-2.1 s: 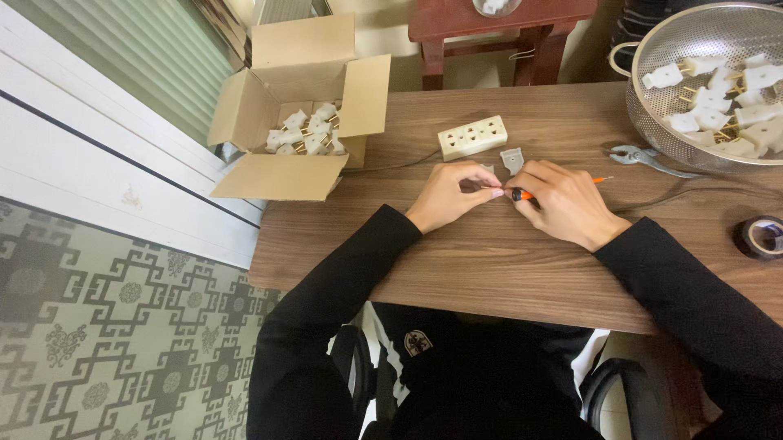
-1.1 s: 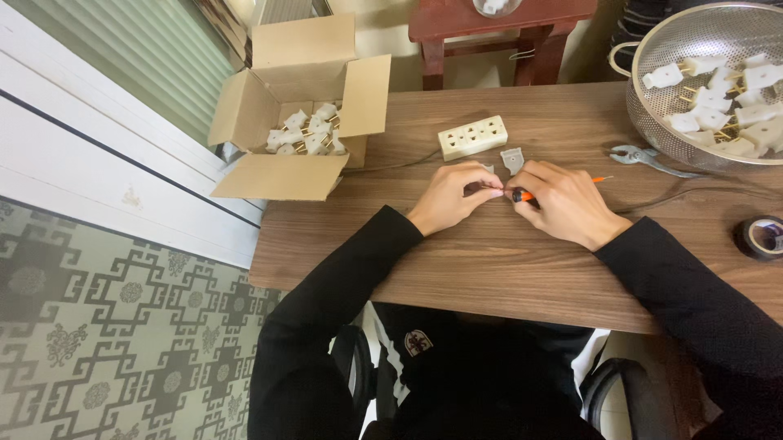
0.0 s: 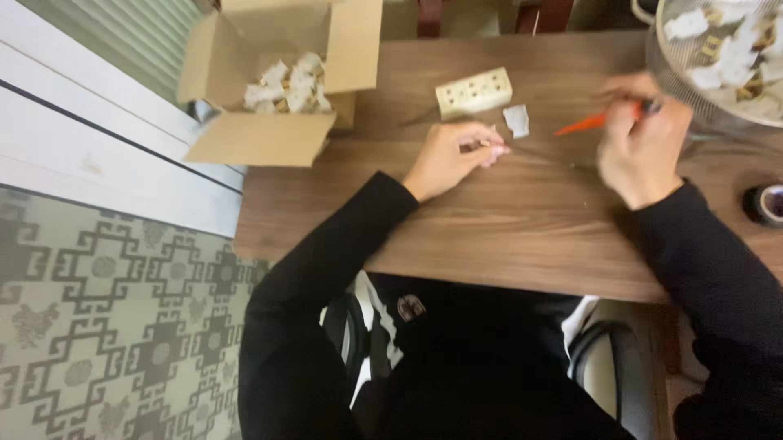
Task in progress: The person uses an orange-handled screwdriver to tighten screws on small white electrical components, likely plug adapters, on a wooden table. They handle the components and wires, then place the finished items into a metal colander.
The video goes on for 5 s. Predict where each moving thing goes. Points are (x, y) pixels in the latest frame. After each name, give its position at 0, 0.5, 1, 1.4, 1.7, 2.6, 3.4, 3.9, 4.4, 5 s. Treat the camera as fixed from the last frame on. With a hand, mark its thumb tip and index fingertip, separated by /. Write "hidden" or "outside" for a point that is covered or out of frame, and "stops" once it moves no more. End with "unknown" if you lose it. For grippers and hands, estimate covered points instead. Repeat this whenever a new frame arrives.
orange-handled screwdriver: (599, 120) (557, 137) (555, 134) (556, 132) (550, 147) (552, 125) (555, 120) hidden hidden hidden
brown electrical cord: (688, 149) (668, 161) (668, 160) (670, 161) (670, 161) (676, 164) (673, 166) stops
right hand: (628, 107)/(602, 95) (561, 122)/(560, 130) (557, 119)/(562, 128) (560, 116)/(570, 122) (553, 141)/(560, 142) (567, 117)/(571, 104) (586, 108)/(589, 56) (570, 139)/(545, 119) (515, 155)/(521, 153) (514, 157)/(524, 158)

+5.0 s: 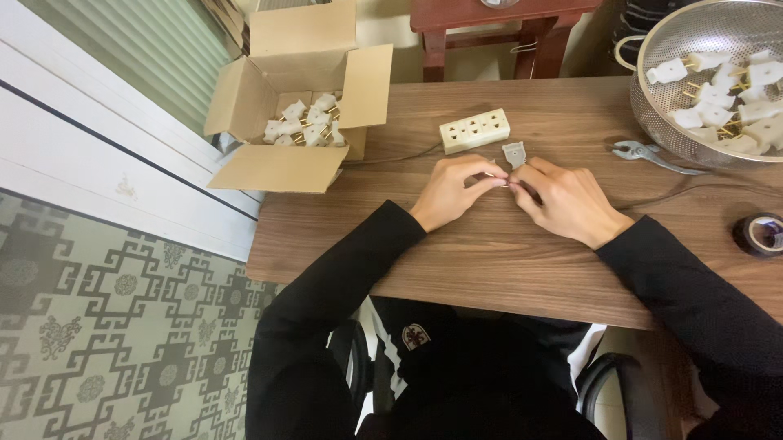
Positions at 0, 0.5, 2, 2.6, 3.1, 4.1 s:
orange-handled screwdriver: hidden hidden (542, 166) (549, 157) (553, 155) (550, 162)
brass plug pin: hidden (480, 169) (493, 176) (493, 172) (492, 171) (496, 178)
right hand: (513, 189)/(522, 190) (541, 167)/(529, 159) (542, 161)/(556, 147) (577, 148)/(573, 125) (568, 145)/(581, 129) (561, 149)/(572, 145)

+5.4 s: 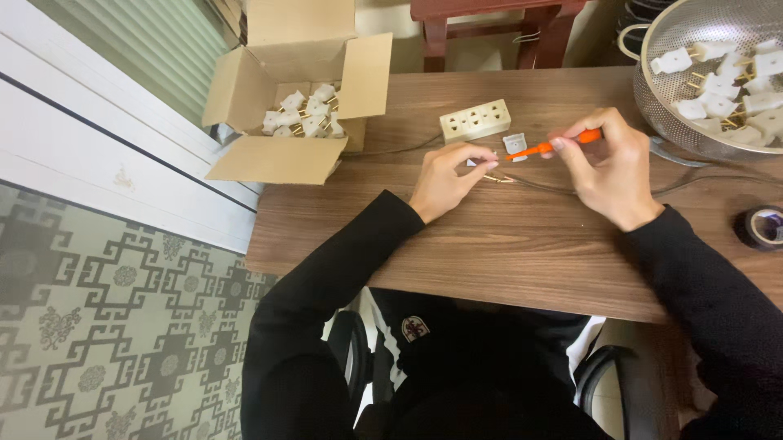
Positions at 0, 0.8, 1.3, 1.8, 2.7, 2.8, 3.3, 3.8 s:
orange-handled screwdriver: (551, 145) (550, 143) (555, 140) (556, 141) (613, 130) (580, 149) (527, 180) (530, 175)
brass plug pin: (488, 160) (487, 155) (487, 153) (486, 154) (456, 164) (448, 172) (455, 169) (495, 173)
left hand: (494, 162)/(494, 159) (494, 160)/(494, 153) (495, 160)/(493, 151) (495, 161)/(491, 152) (461, 170)/(460, 170) (452, 175)/(454, 176) (456, 178)/(455, 170) (500, 189)/(505, 166)
right hand: (555, 134)/(572, 135) (562, 135)/(573, 132) (566, 130)/(585, 126) (564, 133)/(584, 131) (598, 125)/(611, 105) (576, 145)/(568, 136) (509, 190)/(516, 176) (519, 177)/(519, 175)

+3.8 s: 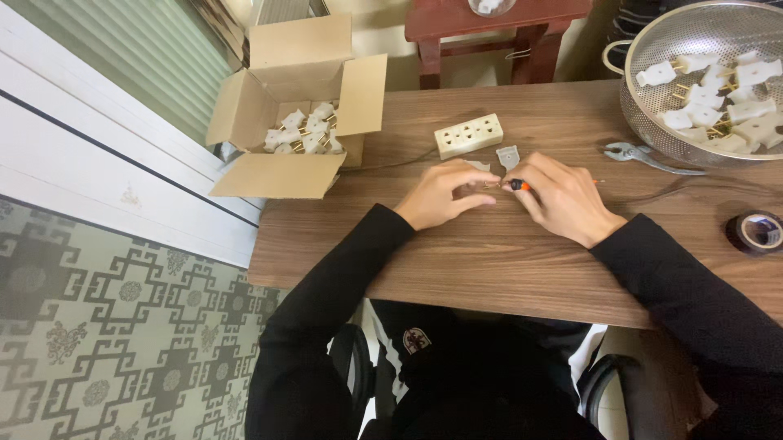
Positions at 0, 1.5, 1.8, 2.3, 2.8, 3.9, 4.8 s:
orange-handled screwdriver: (524, 186) (525, 186) (530, 182) (529, 183) (526, 184) (528, 182) (555, 171)
left hand: (495, 200)/(499, 178) (498, 190)/(500, 187) (497, 192)/(501, 190) (496, 193)/(500, 191) (496, 191)/(499, 189) (499, 200)/(502, 197) (486, 182)/(488, 175)
right hand: (513, 188)/(513, 186) (511, 189)/(509, 188) (511, 187)/(509, 185) (512, 187)/(511, 185) (508, 187)/(503, 183) (511, 183)/(507, 182) (550, 175)/(548, 154)

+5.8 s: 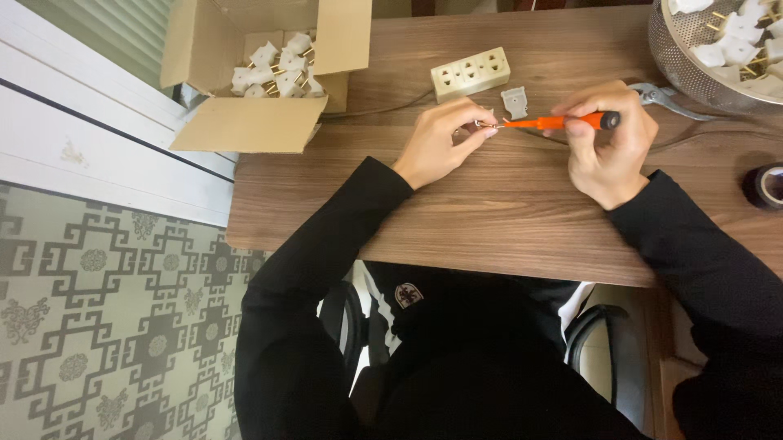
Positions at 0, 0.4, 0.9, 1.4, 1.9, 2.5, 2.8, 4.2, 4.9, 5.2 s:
orange-handled screwdriver: (557, 122) (549, 126) (546, 111) (542, 118) (545, 115) (544, 120) (545, 120) (596, 119) (531, 131) (527, 133)
right hand: (575, 114)/(583, 112) (557, 121)/(565, 116) (550, 108)/(570, 97) (552, 111)/(570, 106) (562, 106)/(566, 95) (551, 115)/(575, 96) (554, 115)/(576, 97) (605, 110)/(621, 82) (513, 142)/(517, 126) (517, 142)/(519, 134)

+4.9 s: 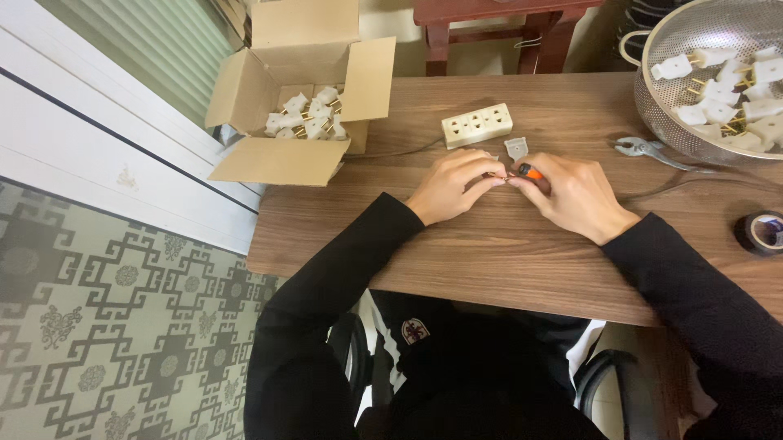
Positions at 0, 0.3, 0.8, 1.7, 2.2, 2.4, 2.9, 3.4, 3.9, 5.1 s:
orange-handled screwdriver: (532, 174) (530, 176) (522, 182) (583, 154) (552, 159) (548, 161) (551, 159) (548, 160) (550, 157) (554, 155)
brass plug pin: (495, 175) (494, 174) (483, 158) stops
left hand: (501, 179)/(505, 174) (502, 178)/(505, 171) (492, 164)/(496, 157) (496, 167)/(496, 163) stops
right hand: (517, 183)/(520, 169) (520, 184)/(522, 177) (519, 189)/(524, 185) (566, 156)/(572, 139) (561, 164)/(577, 152) (556, 162)/(573, 154) (559, 155)/(576, 151) (557, 161)/(574, 148) (565, 155)/(574, 146) (573, 145)/(579, 146)

